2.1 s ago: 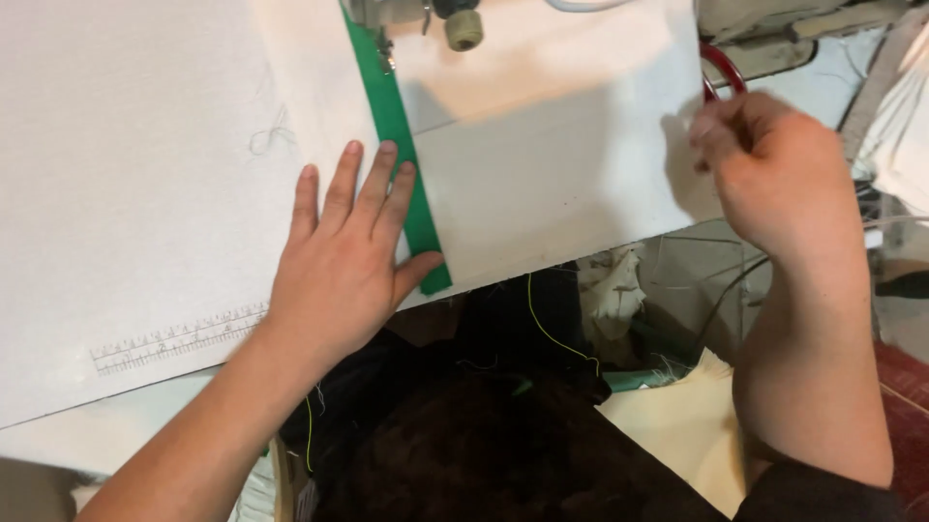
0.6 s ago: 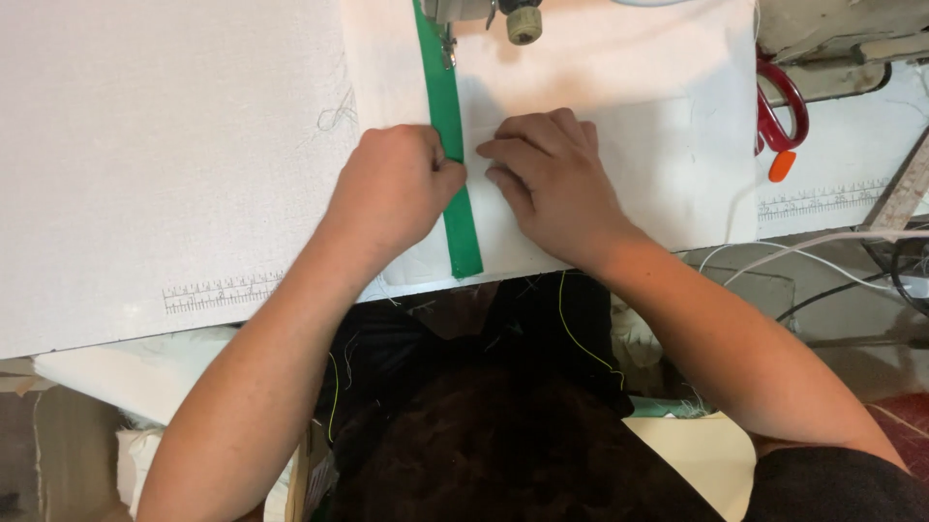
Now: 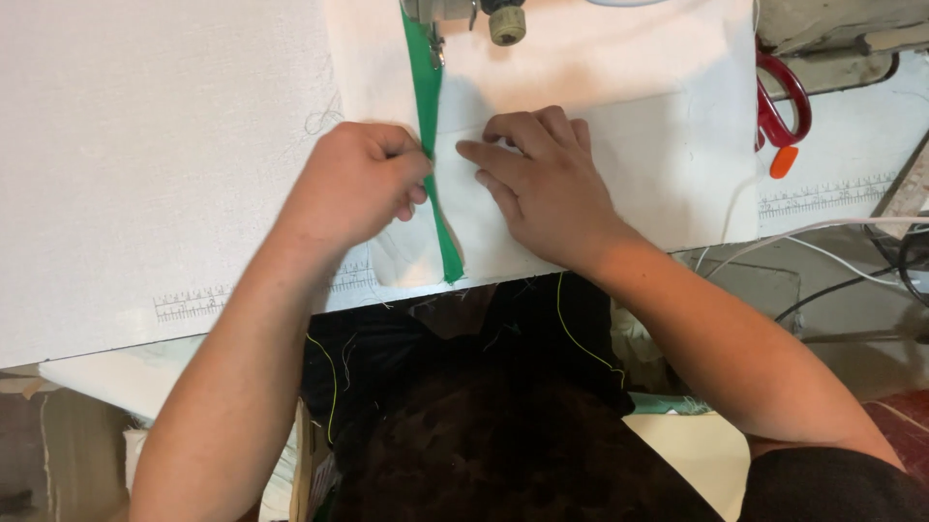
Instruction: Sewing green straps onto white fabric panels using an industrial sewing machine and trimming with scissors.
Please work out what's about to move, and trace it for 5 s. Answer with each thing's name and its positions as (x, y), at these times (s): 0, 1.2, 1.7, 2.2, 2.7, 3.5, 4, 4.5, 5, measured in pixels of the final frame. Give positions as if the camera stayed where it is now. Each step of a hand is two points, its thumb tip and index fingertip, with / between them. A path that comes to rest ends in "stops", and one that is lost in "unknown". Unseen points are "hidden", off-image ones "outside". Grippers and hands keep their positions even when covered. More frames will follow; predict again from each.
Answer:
white fabric panel: (544, 123) (525, 83) (527, 80) (531, 64) (487, 33) outside outside outside (95, 133)
long green strap: (428, 116) (422, 69) (426, 76) (418, 52) (415, 30) outside outside outside (254, 192)
red-handled scissors: (778, 87) (778, 87) (778, 87) (778, 87) (778, 87) (778, 87) (778, 87) (778, 87) (747, 64)
left hand: (424, 164)/(430, 184) (462, 215)/(437, 115) (456, 204)/(433, 134) (451, 185)/(428, 102) (440, 106)/(421, 20) (429, 54)/outside outside outside (295, 204)/(232, 119)
right hand: (484, 168)/(467, 151) (465, 186)/(456, 127) (496, 224)/(465, 184) (481, 215)/(458, 180) (479, 156)/(456, 106) unknown

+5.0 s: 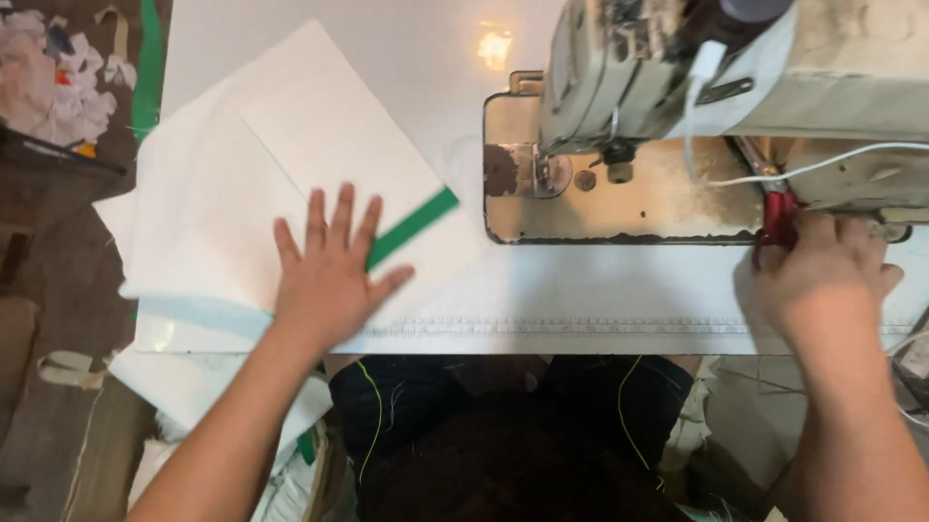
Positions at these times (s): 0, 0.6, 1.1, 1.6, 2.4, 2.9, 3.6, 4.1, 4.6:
white fabric panel: (290, 188) (283, 258) (277, 261) (261, 307) (288, 176) (362, 206) stops
long green strap: (385, 246) (420, 296) (421, 300) (397, 319) (380, 223) (447, 220) (516, 330) (527, 361) (451, 360)
red-handled scissors: (777, 210) (650, 340) (519, 341) (568, 298) (765, 201) stops
left hand: (412, 260)/(376, 191) (458, 310)/(405, 228) (466, 315)/(407, 229) (440, 321)/(367, 255) (419, 177)/(402, 114) (433, 369)/(432, 373) outside (375, 485)/(318, 486) (90, 80)/(67, 41)
right hand: (759, 249)/(798, 221) (670, 374)/(655, 383) (517, 389)/(568, 391) (566, 328)/(595, 344) (614, 181)/(627, 197) (592, 241)/(583, 233) outside/(462, 518) outside/(438, 500) (479, 416)/(473, 369)

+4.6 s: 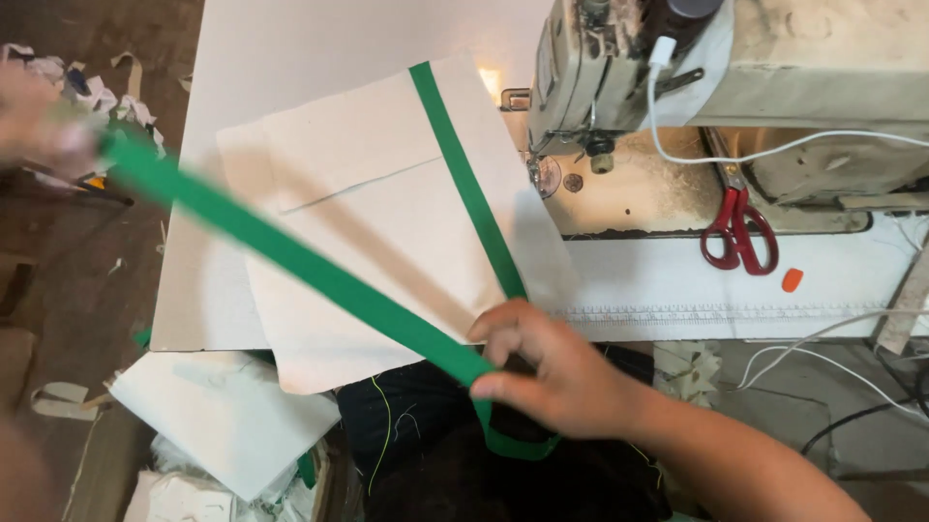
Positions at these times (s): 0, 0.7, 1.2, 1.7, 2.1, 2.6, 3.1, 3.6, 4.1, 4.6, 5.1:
white fabric panel: (392, 218) (395, 221) (393, 218) (389, 223) (385, 215) (380, 211) (375, 192) (377, 200) (378, 190) (382, 199) (371, 206)
long green strap: (450, 355) (479, 243) (476, 236) (477, 247) (475, 244) (475, 244) (459, 228) (461, 229) (458, 224) (465, 232) (468, 235)
orange tailor's chalk: (791, 280) (791, 280) (791, 280) (791, 280) (791, 280) (791, 280) (791, 280) (791, 280) (786, 280) (773, 249) (475, 260)
left hand: (133, 100)/(115, 69) (401, 83)/(400, 84) (422, 110)/(413, 102) (430, 139)/(419, 102) (430, 134)/(425, 98) (467, 206)/(449, 155) (459, 198)/(444, 144) (460, 212)/(451, 186) (479, 283)/(457, 193) (462, 280)/(455, 192) (467, 286)/(452, 193)
right hand: (477, 393)/(470, 350) (491, 286)/(486, 286) (488, 301)/(486, 287) (496, 306)/(487, 302) (490, 311)/(481, 302) (493, 319)/(479, 305) (793, 475)/(742, 461) (811, 289)/(810, 270) (807, 281)/(823, 275) (774, 251)/(783, 245) (488, 263)/(483, 257)

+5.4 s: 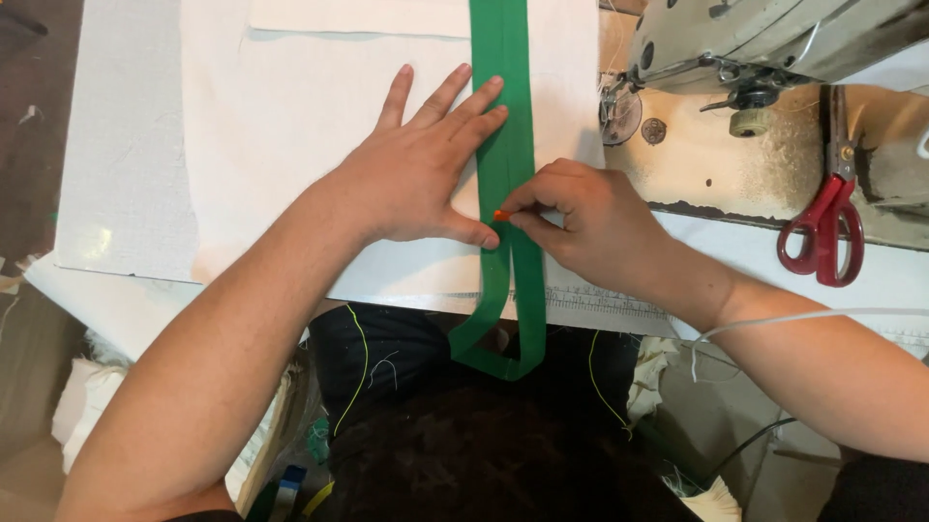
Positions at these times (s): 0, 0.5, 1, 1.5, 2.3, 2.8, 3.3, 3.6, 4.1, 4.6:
white fabric panel: (392, 116) (386, 81) (433, 171) (426, 177) (603, 244) (653, 252) (658, 253) (661, 251) (665, 245) (670, 247)
long green strap: (508, 174) (505, 142) (547, 194) (528, 186) (561, 243) (609, 261) (619, 254) (574, 243) (557, 242) (577, 246)
orange tailor's chalk: (501, 216) (483, 215) (912, 293) outside stops
left hand: (501, 247)/(501, 111) (494, 249)/(504, 110) (548, 315)/(535, 182) (530, 189)/(520, 114) (559, 289)/(576, 235) (567, 234)/(564, 164) (552, 235)/(547, 164) (548, 227)/(539, 162) (540, 221)/(536, 153) (548, 225)/(553, 165)
right hand: (515, 220)/(507, 216) (493, 219)/(493, 217) (894, 291)/(911, 291) (742, 454)/(693, 417) (647, 261)/(673, 196) (603, 222)/(599, 180) (619, 218)/(616, 178) (584, 211)/(571, 174) (560, 217)/(567, 174) (587, 218)/(585, 179)

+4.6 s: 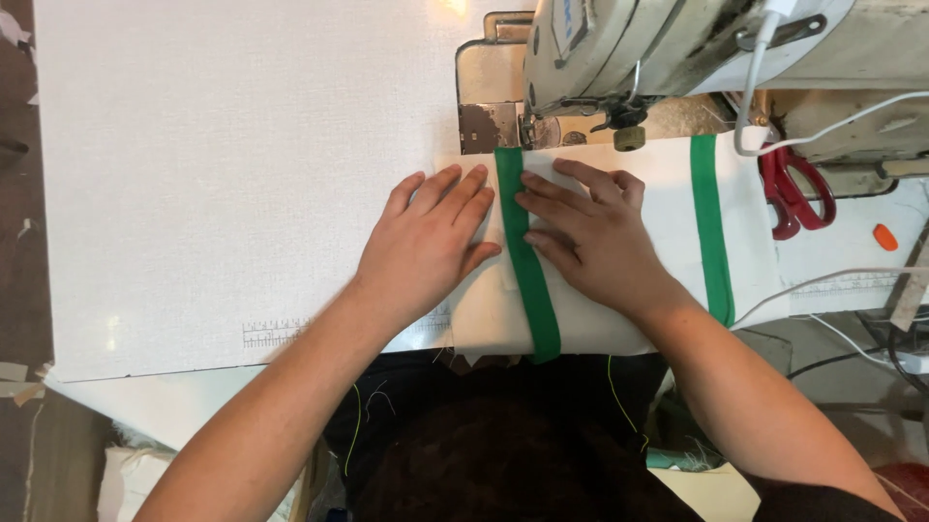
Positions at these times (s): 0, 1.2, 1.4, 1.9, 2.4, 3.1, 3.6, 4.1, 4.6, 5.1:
white fabric panel: (610, 246) (625, 237) (627, 240) (626, 249) (633, 246) (633, 246) (622, 245) (633, 257) (630, 243) (631, 245)
long green strap: (525, 261) (524, 255) (528, 256) (525, 256) (531, 256) (533, 243) (535, 260) (547, 295) (522, 271) (560, 275)
left hand: (494, 247)/(488, 192) (520, 235)/(516, 167) (524, 227)/(520, 161) (527, 226)/(516, 162) (528, 223)/(522, 164) (551, 301)/(533, 269) (551, 345)/(520, 312) (546, 397)/(520, 305) (477, 219)/(500, 197) (475, 229)/(500, 193)
right hand: (529, 233)/(520, 198) (528, 232)/(523, 177) (531, 224)/(525, 169) (542, 233)/(538, 173) (864, 185)/(903, 155) (698, 223)/(695, 184) (590, 215)/(629, 159) (560, 299)/(543, 277) (542, 306)/(518, 295) (614, 296)/(567, 286)

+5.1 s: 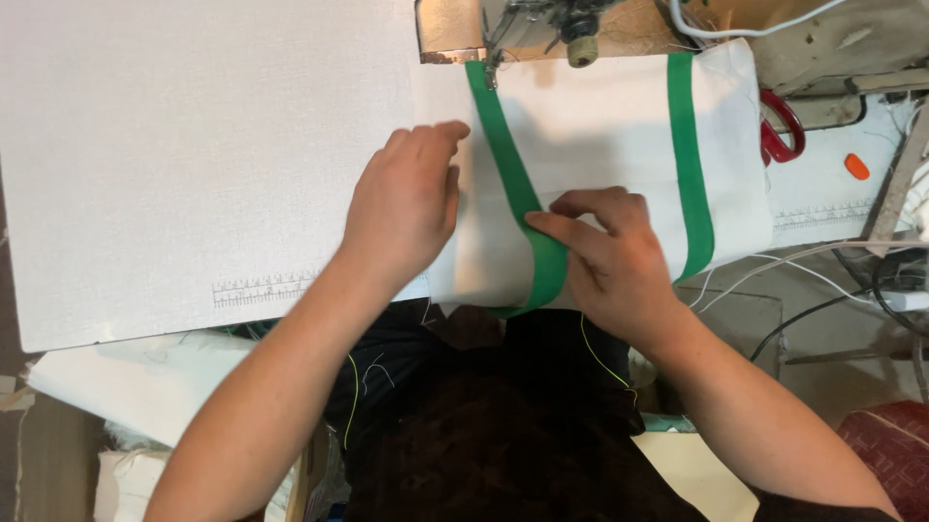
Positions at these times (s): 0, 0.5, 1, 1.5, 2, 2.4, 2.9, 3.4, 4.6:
white fabric panel: (595, 174) (594, 173) (587, 176) (591, 170) (585, 156) (585, 155) (585, 152) (593, 163) (588, 160)
long green strap: (527, 210) (489, 202) (490, 200) (490, 200) (489, 170) (493, 176) (494, 180) (495, 177) (452, 241)
red-handled scissors: (777, 122) (777, 122) (777, 122) (777, 122) (777, 122) (777, 122) (777, 122) (784, 134) (707, 315)
left hand: (442, 175)/(463, 134) (430, 147)/(466, 112) (481, 175)/(476, 143) (482, 195)/(474, 130) (481, 156)/(473, 88) (499, 214)/(488, 111) (526, 362)/(500, 343) (536, 244)/(475, 226) (487, 101)/(470, 93)
right hand: (583, 229)/(533, 218) (517, 256)/(492, 243) (528, 247)/(496, 242) (502, 263)/(502, 198) (502, 230)/(497, 161) (555, 134)/(556, 96) (556, 170)/(552, 122) (800, 163)/(815, 141) (704, 349)/(712, 369)

